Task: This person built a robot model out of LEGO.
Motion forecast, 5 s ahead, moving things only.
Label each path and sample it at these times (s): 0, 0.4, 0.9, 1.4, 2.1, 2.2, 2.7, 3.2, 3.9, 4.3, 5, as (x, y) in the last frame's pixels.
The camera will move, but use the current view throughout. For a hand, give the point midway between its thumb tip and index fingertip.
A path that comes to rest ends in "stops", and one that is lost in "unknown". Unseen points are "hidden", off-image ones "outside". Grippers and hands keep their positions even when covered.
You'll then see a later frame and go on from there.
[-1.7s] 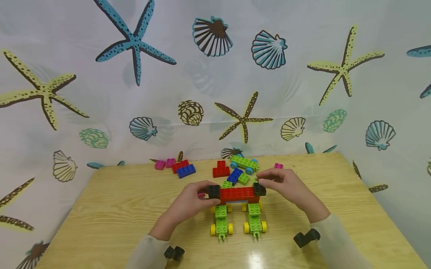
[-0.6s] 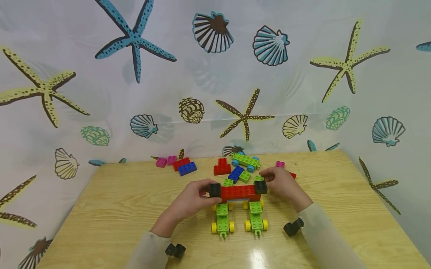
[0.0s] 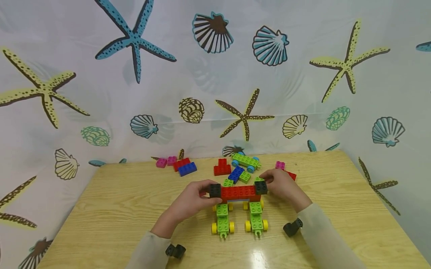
small lime green square brick: (259, 180) (260, 179) (261, 175) (259, 170) (253, 171) (250, 174) (244, 182) (243, 187) stops
right hand: (247, 177) (248, 177) (247, 170) (244, 165) (239, 167) (237, 170) (233, 177) (232, 181) stops

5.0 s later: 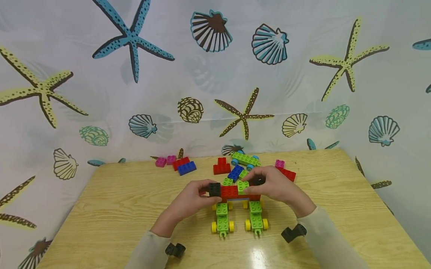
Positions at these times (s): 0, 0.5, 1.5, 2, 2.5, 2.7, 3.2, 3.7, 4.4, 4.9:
right hand: (230, 182) (226, 182) (223, 182) (222, 184) (222, 184) (218, 179) (225, 167) (229, 170) (230, 172) (228, 174)

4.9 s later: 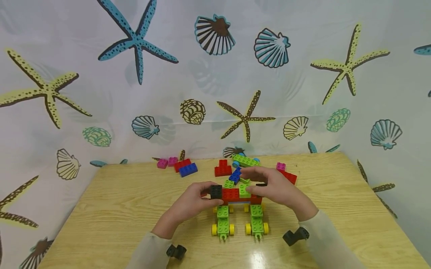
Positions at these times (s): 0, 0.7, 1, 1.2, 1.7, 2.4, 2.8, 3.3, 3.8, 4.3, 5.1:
LEGO robot model with yellow wheels: (240, 205) (244, 205) (248, 206) (250, 206) (259, 207) (260, 207) (260, 206) (260, 207) (260, 207) (255, 208) (252, 209)
small lime green square brick: (245, 191) (250, 190) (254, 191) (256, 191) (265, 192) (266, 191) (266, 191) (266, 192) (266, 193) (260, 193) (257, 193)
small lime green square brick: (229, 185) (229, 185) (229, 185) (229, 185) (229, 185) (228, 185) (228, 182) (230, 172) (241, 177) (250, 187) (247, 193)
left hand: (212, 188) (215, 190) (210, 184) (212, 178) (218, 176) (217, 182) (217, 179) (217, 169) (228, 173) (236, 183) (233, 188)
right hand: (229, 176) (228, 186) (231, 187) (234, 187) (242, 187) (244, 187) (245, 187) (251, 185) (249, 186) (244, 187) (242, 187)

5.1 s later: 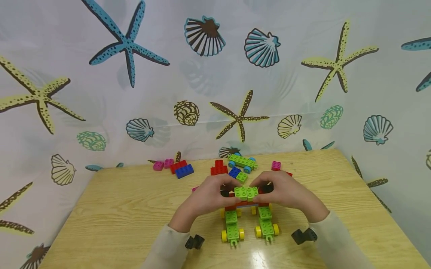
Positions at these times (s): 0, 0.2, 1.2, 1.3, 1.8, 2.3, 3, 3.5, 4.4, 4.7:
LEGO robot model with yellow wheels: (248, 208) (246, 209) (245, 209) (246, 210) (245, 209) (245, 209) (243, 209) (241, 209) (223, 203) (224, 202)
small lime green square brick: (253, 193) (251, 193) (249, 194) (250, 194) (249, 194) (249, 194) (248, 194) (246, 194) (229, 189) (229, 188)
small lime green square brick: (241, 193) (240, 193) (238, 194) (238, 195) (238, 195) (238, 195) (237, 195) (234, 196) (217, 190) (217, 189)
left hand: (228, 188) (227, 189) (225, 191) (225, 191) (225, 192) (225, 192) (222, 194) (220, 193) (196, 188) (194, 188)

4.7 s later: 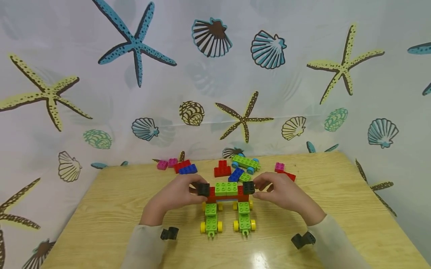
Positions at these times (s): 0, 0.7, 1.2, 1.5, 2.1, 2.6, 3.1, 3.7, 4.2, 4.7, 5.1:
right hand: (238, 185) (256, 179) (271, 173) (274, 172) (272, 171) (263, 165) (240, 165) (222, 168) (224, 170) (225, 171) (226, 166)

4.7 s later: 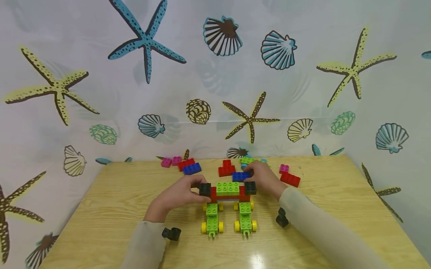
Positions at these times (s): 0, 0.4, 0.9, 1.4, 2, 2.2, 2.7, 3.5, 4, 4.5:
blue rectangular brick: (242, 176) (241, 169) (240, 166) (234, 178) (233, 183) stops
right hand: (229, 171) (230, 166) (229, 164) (224, 173) (222, 178) (219, 176) (215, 178) (216, 179) (220, 180) (220, 180)

